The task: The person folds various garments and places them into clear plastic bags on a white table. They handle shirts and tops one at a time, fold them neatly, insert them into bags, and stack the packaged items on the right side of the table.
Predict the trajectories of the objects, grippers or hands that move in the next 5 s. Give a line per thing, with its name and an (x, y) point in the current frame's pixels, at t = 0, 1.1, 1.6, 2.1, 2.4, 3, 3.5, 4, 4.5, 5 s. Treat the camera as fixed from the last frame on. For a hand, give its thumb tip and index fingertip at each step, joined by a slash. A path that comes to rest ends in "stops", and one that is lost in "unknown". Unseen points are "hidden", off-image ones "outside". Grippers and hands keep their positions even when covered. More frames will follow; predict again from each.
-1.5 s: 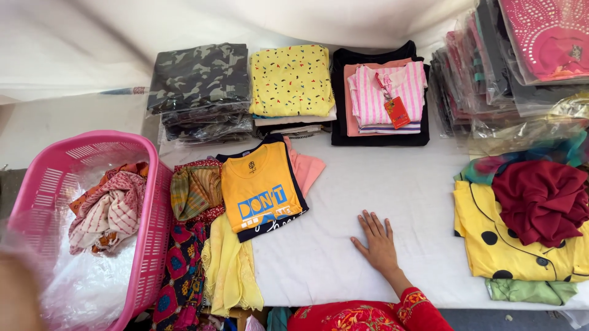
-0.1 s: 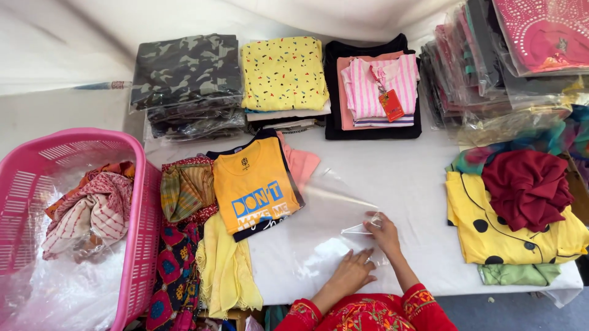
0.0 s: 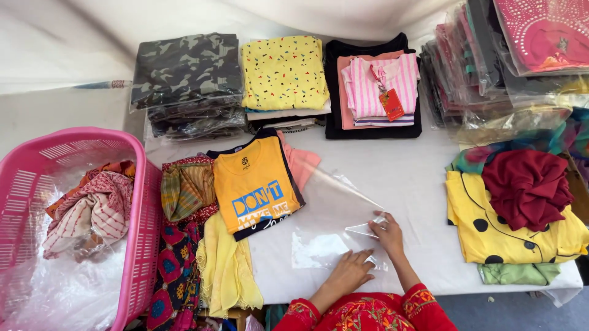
clear plastic bag: (336, 219) (349, 209) (356, 211) (369, 223) (381, 217) (355, 195) (344, 191) stops
orange printed T-shirt: (255, 186) (255, 186) (255, 186) (255, 186) (255, 186) (252, 188) (221, 193) (222, 197) (223, 195) (244, 179)
left hand: (371, 279)/(371, 267) (348, 265)/(345, 236) (327, 259)/(324, 231) (351, 247)/(346, 225) (366, 253)/(360, 218) (291, 217)/(281, 200) (232, 225)/(229, 228) (229, 228)/(222, 235) (231, 222)/(220, 223) (264, 211)/(259, 193)
right hand: (368, 223)/(373, 214) (398, 184)/(398, 172) (423, 207)/(423, 198) (425, 240)/(424, 217) (416, 262)/(399, 236) (356, 244)/(359, 215) (351, 242)/(356, 212) stops

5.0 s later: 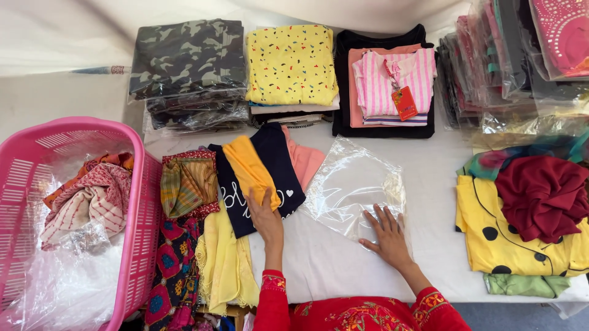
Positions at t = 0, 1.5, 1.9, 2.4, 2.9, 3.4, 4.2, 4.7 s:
clear plastic bag: (354, 190) (361, 198) (332, 199) (331, 204) (326, 204) (318, 205) (316, 208) (327, 205)
orange printed T-shirt: (251, 173) (408, 201) (438, 214) (434, 216) (405, 247) (385, 265) (402, 256) (391, 249)
left hand: (271, 206)/(266, 188) (322, 198)/(312, 178) (278, 187)/(274, 172) (365, 250)/(370, 224) (368, 243)/(378, 223) (365, 243)/(371, 220) (361, 226)/(369, 210) (372, 236)/(383, 220)
right hand: (359, 242)/(366, 211) (411, 218)/(415, 210) (449, 218)/(460, 210) (445, 216)/(453, 212) (417, 239)/(410, 213) (394, 261)/(374, 238) (413, 241)/(401, 223) (394, 227)/(389, 211)

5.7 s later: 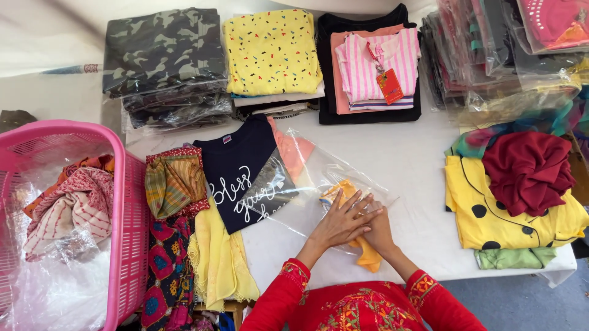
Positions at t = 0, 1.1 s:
orange printed T-shirt: (354, 223) (350, 236)
left hand: (370, 229)/(382, 211) (363, 239)/(377, 224)
right hand: (357, 221)/(361, 202) (349, 225)/(342, 208)

